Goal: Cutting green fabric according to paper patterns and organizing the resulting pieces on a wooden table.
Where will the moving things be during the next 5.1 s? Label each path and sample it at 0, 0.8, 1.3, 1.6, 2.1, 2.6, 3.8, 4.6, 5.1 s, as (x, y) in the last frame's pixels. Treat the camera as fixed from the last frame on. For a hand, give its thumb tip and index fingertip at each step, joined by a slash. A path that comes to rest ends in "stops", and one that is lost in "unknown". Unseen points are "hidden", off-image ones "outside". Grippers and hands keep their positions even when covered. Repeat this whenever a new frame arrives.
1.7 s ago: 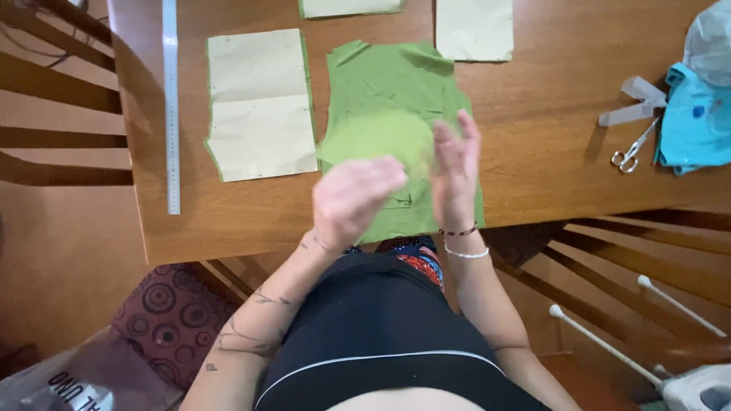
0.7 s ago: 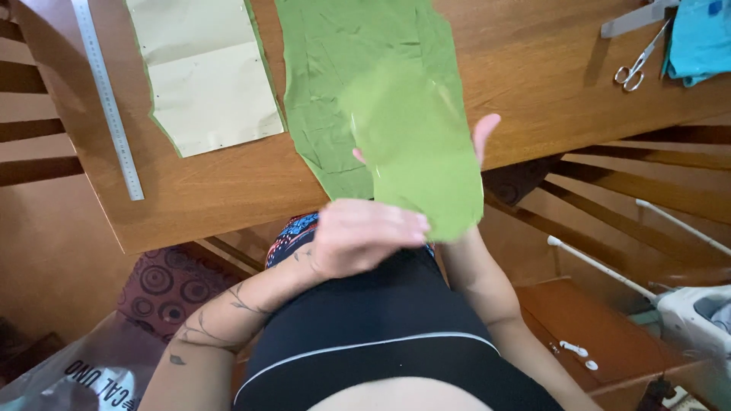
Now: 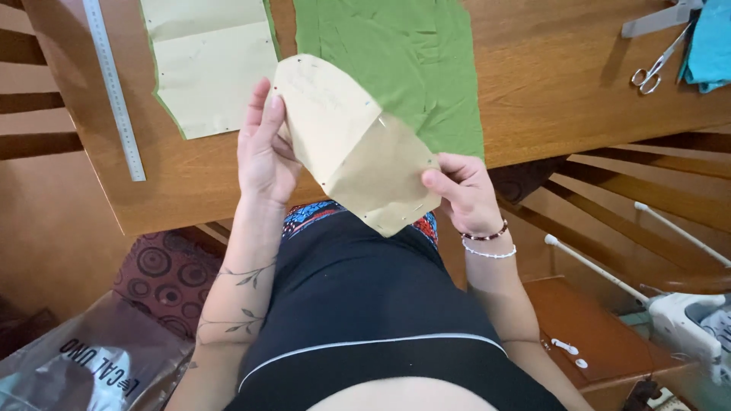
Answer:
small green fabric piece: (425, 145) (416, 147) (399, 167) (397, 174) hidden hidden (399, 126) hidden hidden
rounded beige paper pattern: (352, 143) (369, 146) (364, 155) (363, 153) (353, 115) (345, 119) (348, 121) (367, 129) (366, 122)
left hand: (278, 98)/(264, 83) (345, 163)/(322, 121) (339, 162)/(331, 108) (337, 162)/(327, 105) (336, 123)/(282, 77) (332, 126)/(285, 88) (336, 135)/(296, 87) (351, 141)/(313, 90) (354, 142)/(305, 81)
right hand: (426, 173)/(418, 168) (415, 169)/(412, 166) (415, 170)/(422, 190) (419, 165)/(421, 177) (358, 346)/(365, 342) (349, 251)/(351, 267) (356, 344)/(365, 302) (352, 324)/(340, 314) (366, 270)/(359, 270)

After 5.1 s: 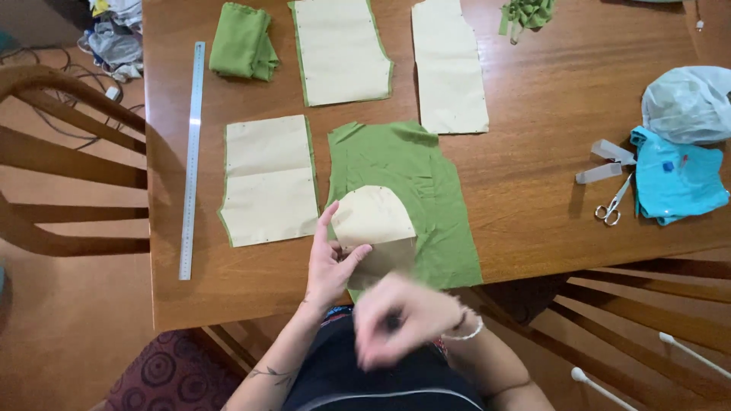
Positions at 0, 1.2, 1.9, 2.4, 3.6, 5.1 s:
small green fabric piece: hidden hidden (548, 203) (537, 198) hidden (499, 189)
rounded beige paper pattern: (377, 234) (520, 223) (547, 211) (539, 218) (547, 209) (524, 206)
left hand: (367, 248)/(335, 205) (526, 221)/(519, 199) (544, 220)/(547, 216) (527, 213)/(527, 207) (544, 201)/(524, 181) (516, 209)/(515, 202)
right hand: (371, 340)/(366, 341) (540, 226)/(548, 221) (541, 221)/(545, 216) (646, 170)/(651, 169) (554, 201)/(556, 183) (561, 195)/(561, 192)

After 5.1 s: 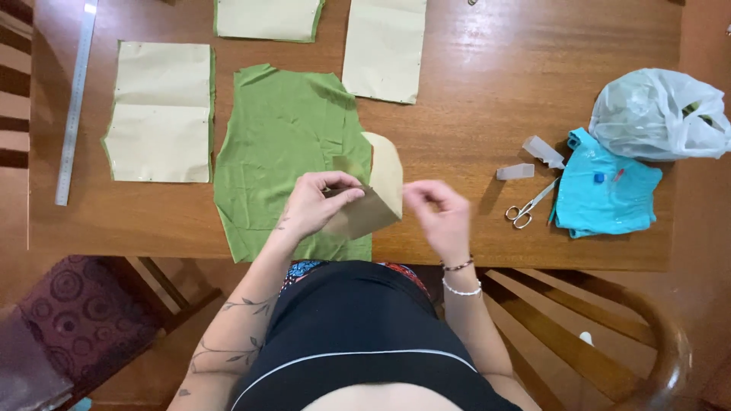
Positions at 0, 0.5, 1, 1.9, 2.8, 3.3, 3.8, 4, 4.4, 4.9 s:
small green fabric piece: (348, 168) (363, 177) (378, 183) (387, 199) hidden hidden hidden (409, 176) (404, 176) (397, 177)
rounded beige paper pattern: (372, 192) (372, 204) (386, 193) (391, 206) (398, 210) (406, 213) (407, 214) (403, 209) stops
left hand: (362, 194)/(364, 186) (360, 202)/(361, 184) (372, 200)/(376, 194) (381, 203)/(389, 198) (376, 201)/(376, 190) (393, 197)/(396, 193) (392, 196)/(393, 191) (390, 197)/(389, 190) (399, 203)/(398, 182) (394, 196)/(394, 189)
right hand: (409, 187)/(409, 183) (402, 191)/(401, 187) (388, 203)/(388, 197) (398, 201)/(399, 198) (528, 170)/(535, 167) (421, 200)/(426, 197) (513, 173)/(512, 175) (533, 171)/(536, 171) (463, 177)/(478, 154) (403, 198)/(419, 186)

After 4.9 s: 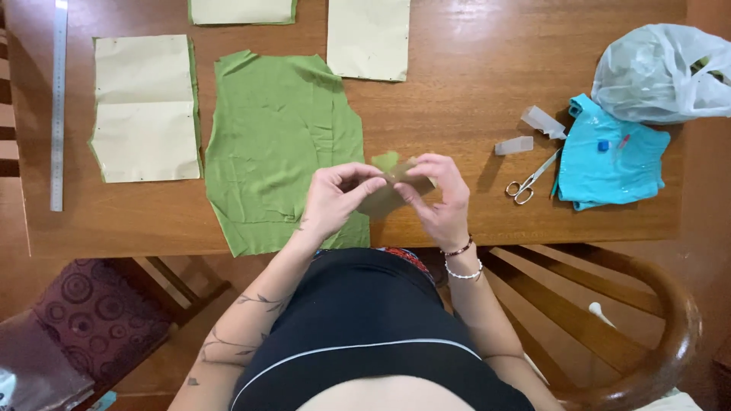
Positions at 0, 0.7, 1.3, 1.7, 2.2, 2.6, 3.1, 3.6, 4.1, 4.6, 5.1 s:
small green fabric piece: (386, 161) (375, 167) hidden hidden hidden (401, 152) (356, 166) (384, 178) (359, 146) (354, 150) (350, 154)
rounded beige paper pattern: (392, 192) (392, 195) (390, 203) (402, 182) (390, 199) (382, 201) (372, 202) (380, 198) (383, 190) (387, 175) (386, 164)
left hand: (384, 181)/(384, 174) (381, 183)/(381, 177) (393, 180)/(389, 154) (380, 187)/(380, 171) (386, 194)/(392, 177) (360, 195)/(364, 185) (370, 187)/(380, 177) (373, 186)/(380, 179) (364, 184)/(362, 165) (359, 176)/(360, 154) (356, 182)/(348, 164)
right hand: (394, 183)/(409, 169) (532, 140)/(538, 142) (392, 197)/(400, 161) (414, 164)/(435, 142) (393, 179)/(396, 171) (451, 151)/(446, 147) (384, 178)/(383, 172) (446, 164)/(442, 167) (539, 134)/(540, 132) (527, 138)/(542, 134) (408, 171)/(420, 147)

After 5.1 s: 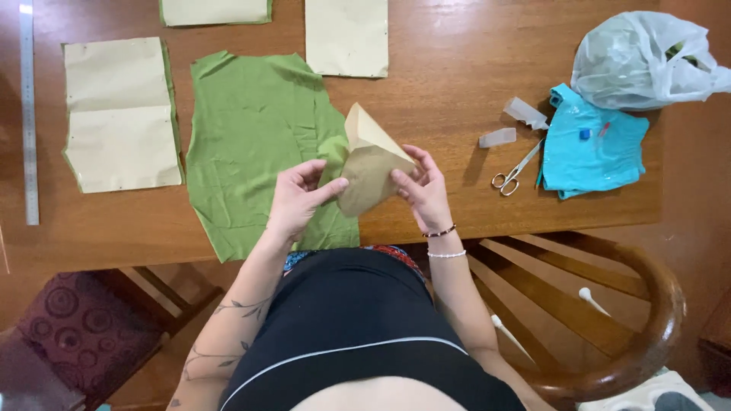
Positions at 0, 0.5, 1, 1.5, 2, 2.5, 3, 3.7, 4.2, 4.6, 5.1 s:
small green fabric piece: (332, 154) (328, 172) (321, 191) (307, 216) (283, 188) (265, 217) (209, 218) (247, 223) (288, 175) (288, 172) (293, 161)
rounded beige paper pattern: (370, 162) (408, 157) (434, 149) stops
left hand: (340, 182)/(331, 164) (315, 174)/(315, 156) (306, 189)/(314, 169) (239, 212)/(248, 198) (208, 178)/(225, 166) (197, 197)/(226, 196) (149, 201)/(175, 199) (197, 205)/(217, 201) (253, 135)/(254, 126) (256, 119)/(261, 115) (265, 110)/(268, 101)
right hand: (392, 169)/(403, 144) (424, 158)/(445, 138) (378, 167)/(369, 153) (323, 196)/(323, 187) (226, 190)/(243, 159) (242, 237)/(252, 176) (265, 213)/(263, 199) (252, 249)/(250, 202) (280, 186)/(307, 176) (286, 191)/(303, 180) (292, 184)/(306, 175)

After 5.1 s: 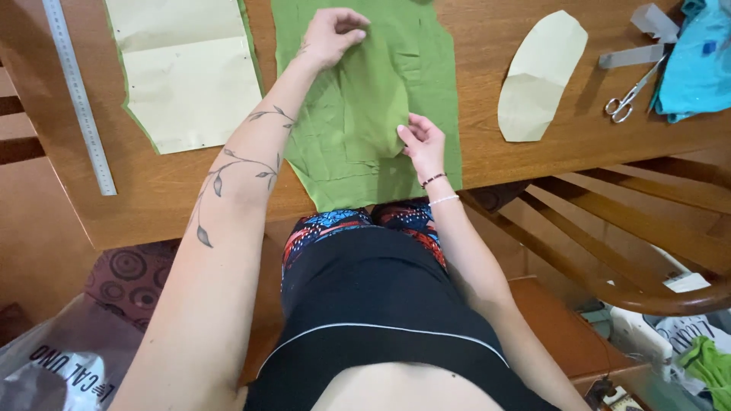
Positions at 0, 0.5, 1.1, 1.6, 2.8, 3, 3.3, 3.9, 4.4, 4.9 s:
small green fabric piece: (373, 97) (381, 102) (381, 102) (381, 102) (381, 102) (381, 102) (381, 102) (381, 102) (381, 76) (391, 125)
right hand: (399, 127)/(408, 115) (445, 127)/(454, 118) (520, 109)/(547, 99) (513, 100)/(545, 97) (512, 97)/(546, 95) (513, 98)/(546, 95) (516, 106)/(555, 96) (410, 97)/(415, 79) (416, 83)/(418, 80) (434, 122)/(439, 119)

